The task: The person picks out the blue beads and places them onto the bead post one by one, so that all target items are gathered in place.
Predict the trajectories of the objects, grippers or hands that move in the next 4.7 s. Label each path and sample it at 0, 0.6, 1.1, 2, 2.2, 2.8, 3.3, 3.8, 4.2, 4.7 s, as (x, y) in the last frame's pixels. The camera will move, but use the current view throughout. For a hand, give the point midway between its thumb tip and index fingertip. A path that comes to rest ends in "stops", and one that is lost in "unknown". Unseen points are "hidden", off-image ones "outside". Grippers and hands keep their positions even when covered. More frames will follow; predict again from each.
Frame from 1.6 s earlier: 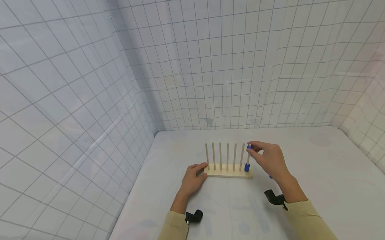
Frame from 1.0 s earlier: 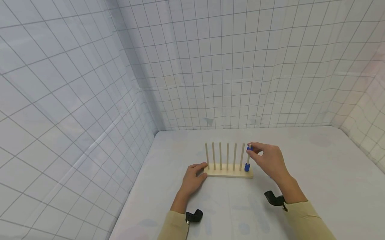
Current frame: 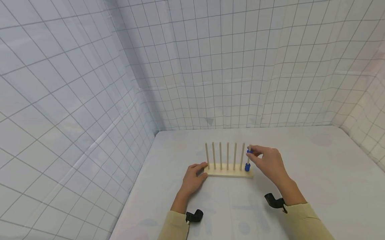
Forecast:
blue bead: (249, 151) (248, 153) (248, 155) (248, 157) (248, 157) (248, 159) (248, 161) stops
right hand: (242, 152) (241, 153) (241, 155) (241, 158) (241, 159) (241, 160) (240, 162) (240, 164) (240, 164) (249, 163)

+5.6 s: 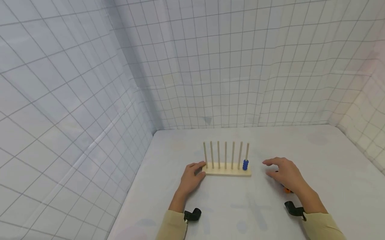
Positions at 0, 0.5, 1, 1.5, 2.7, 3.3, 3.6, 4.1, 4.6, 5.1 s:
blue bead: hidden (270, 173) (269, 173) (269, 173) (269, 167) (268, 166) (268, 164) (267, 161) (264, 157) (263, 154)
right hand: (259, 168) (260, 172) (261, 173) (261, 173) (260, 168) (258, 166) (258, 164) (258, 162) (255, 157) (253, 154)

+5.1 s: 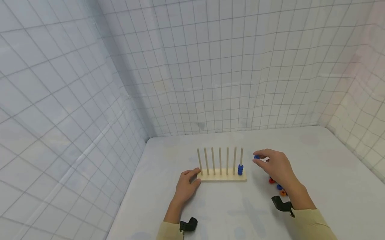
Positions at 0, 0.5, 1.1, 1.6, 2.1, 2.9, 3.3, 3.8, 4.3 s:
blue bead: (257, 157) (256, 154) (254, 151) (250, 148) (246, 145) (243, 147) stops
right hand: (248, 158) (246, 155) (244, 152) (241, 149) (237, 146) (234, 147) stops

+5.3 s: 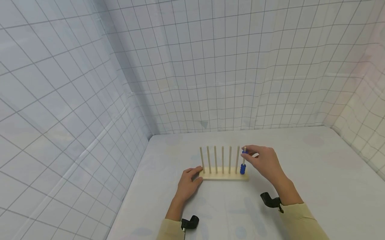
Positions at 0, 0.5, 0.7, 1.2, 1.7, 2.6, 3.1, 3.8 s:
blue bead: (244, 151) (244, 153) (244, 154) (244, 156) (244, 157) (244, 159) (244, 161) (244, 163)
right hand: (236, 152) (236, 154) (236, 154) (236, 156) (236, 158) (235, 161) (235, 162) (235, 164)

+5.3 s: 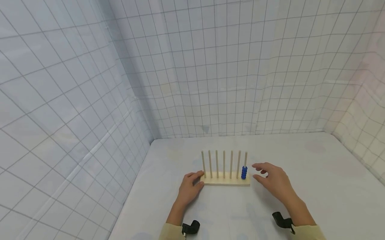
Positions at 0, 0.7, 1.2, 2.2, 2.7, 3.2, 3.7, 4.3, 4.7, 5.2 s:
blue bead: hidden (276, 181) (276, 181) (276, 181) (276, 181) (276, 181) (275, 178) (275, 175) (273, 174) (271, 172)
right hand: (247, 171) (256, 177) (263, 179) (268, 181) (268, 183) (267, 183) (266, 180) (266, 178) (264, 175) (262, 173)

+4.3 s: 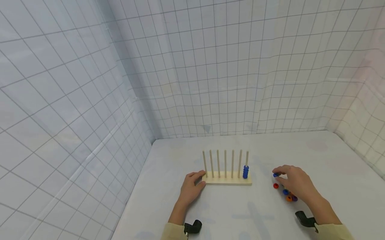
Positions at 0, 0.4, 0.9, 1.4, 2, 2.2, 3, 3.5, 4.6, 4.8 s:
blue bead: (276, 175) (274, 173) (273, 171) (271, 168) (269, 164) (268, 163) (264, 159) (261, 156) (255, 151) (254, 150)
right hand: (267, 177) (266, 175) (264, 172) (263, 169) (261, 165) (261, 164) (256, 160) (253, 157) (247, 151) (245, 150)

